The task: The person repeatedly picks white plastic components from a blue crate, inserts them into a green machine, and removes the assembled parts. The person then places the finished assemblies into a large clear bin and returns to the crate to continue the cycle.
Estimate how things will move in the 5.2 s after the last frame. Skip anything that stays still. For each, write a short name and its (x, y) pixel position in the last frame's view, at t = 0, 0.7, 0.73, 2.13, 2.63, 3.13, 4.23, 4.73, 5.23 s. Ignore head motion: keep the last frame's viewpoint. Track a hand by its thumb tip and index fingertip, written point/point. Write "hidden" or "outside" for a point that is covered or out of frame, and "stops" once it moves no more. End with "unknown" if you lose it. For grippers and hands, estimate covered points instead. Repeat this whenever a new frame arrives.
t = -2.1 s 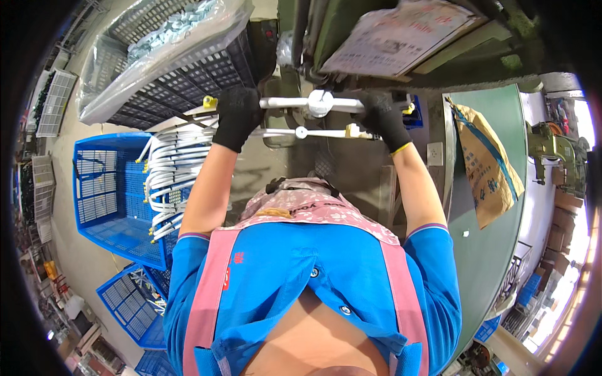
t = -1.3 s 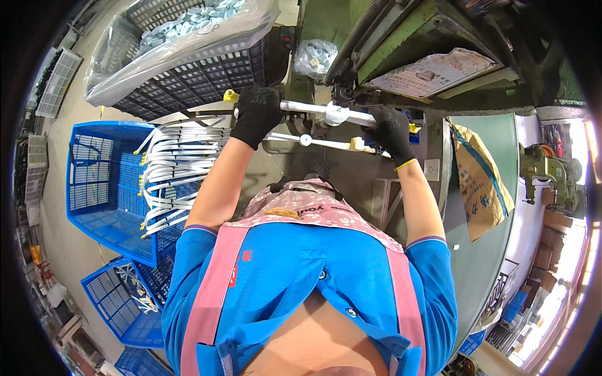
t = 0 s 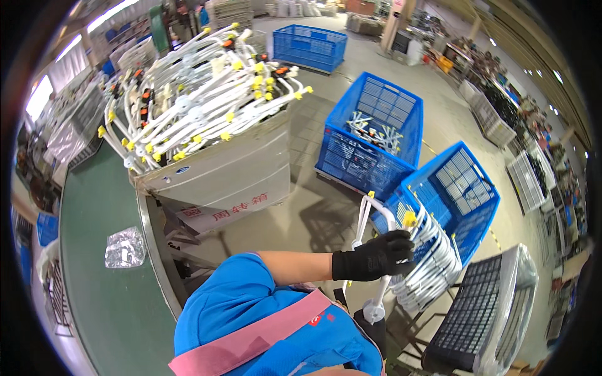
assembled white tube frame with round hinges: (376, 273) (336, 133) (331, 130) (272, 44) (229, 22) (191, 36) (197, 64) (193, 71) (193, 71)
left hand: (395, 267)/(408, 265) (282, 178)/(281, 166) (276, 177)/(275, 165) (191, 90)/(179, 49) (185, 75)/(174, 57) (160, 85)/(160, 75) (146, 92)/(149, 91) (155, 95)/(150, 87) (191, 78)/(192, 62)
right hand: (358, 312)/(361, 310) (306, 164)/(317, 144) (324, 157)/(334, 138) (332, 24)/(324, 11) (257, 18)/(258, 16) (196, 43)/(198, 45) (194, 100)/(201, 80) (198, 104)/(202, 89) (248, 133)/(249, 119)

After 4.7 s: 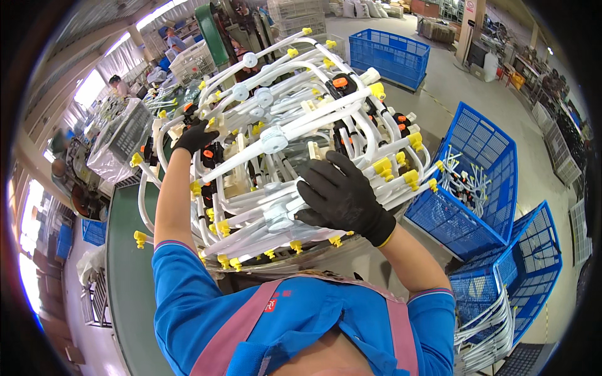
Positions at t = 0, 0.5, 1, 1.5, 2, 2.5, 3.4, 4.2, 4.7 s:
white U-shaped tube with black and cream latch: hidden hidden hidden hidden (464, 221) (464, 219) (506, 191) (509, 208) (522, 217)
plain white U-shaped tube with yellow tips: hidden hidden (486, 310) (486, 310) (486, 310) (486, 310) (486, 310) (494, 320) (506, 354)
left hand: (217, 135)/(208, 120) (288, 175)/(285, 136) (436, 277)/(435, 274) (475, 240)/(472, 241) (459, 232)/(457, 231) (459, 236)/(457, 231) (511, 179)/(511, 179) (520, 185)/(518, 187) (528, 206)/(532, 206)
right hand: (301, 213)/(308, 187) (378, 268)/(385, 252) (464, 321)/(465, 319) (475, 307)/(477, 309) (476, 300)/(479, 297) (474, 301)/(474, 300) (479, 303)/(481, 308) (491, 322)/(487, 326) (513, 352)/(509, 354)

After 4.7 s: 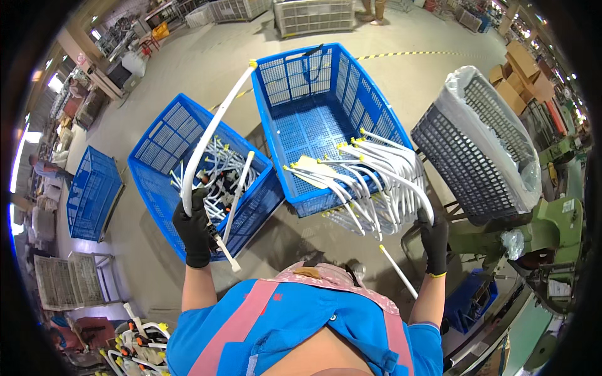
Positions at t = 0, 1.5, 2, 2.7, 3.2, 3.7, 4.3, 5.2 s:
white U-shaped tube with black and cream latch: (212, 221) (478, 261) (479, 263) (484, 254) (495, 265) (491, 301) (491, 304) (503, 262)
plain white U-shaped tube with yellow tips: (419, 221) (464, 289) (470, 283) (473, 272) (483, 293) (476, 312) (476, 313) (484, 276)
pale blue round plastic hinge pieces: hidden hidden hidden (511, 164) (492, 272) (491, 277) (493, 270) (492, 275)
left hand: (198, 205)/(200, 192) (508, 212)/(513, 210) (474, 179)/(478, 177) (519, 169)/(520, 169) (505, 272)/(505, 277) (499, 285)/(505, 276) (497, 275)/(503, 266) (486, 241)/(488, 233)
right hand: (421, 213)/(421, 213) (462, 314)/(468, 309) (466, 309)/(469, 306) (472, 295)/(474, 296) (482, 302)/(482, 298) (480, 323)/(479, 319) (480, 324)/(481, 320) (492, 293)/(495, 284)

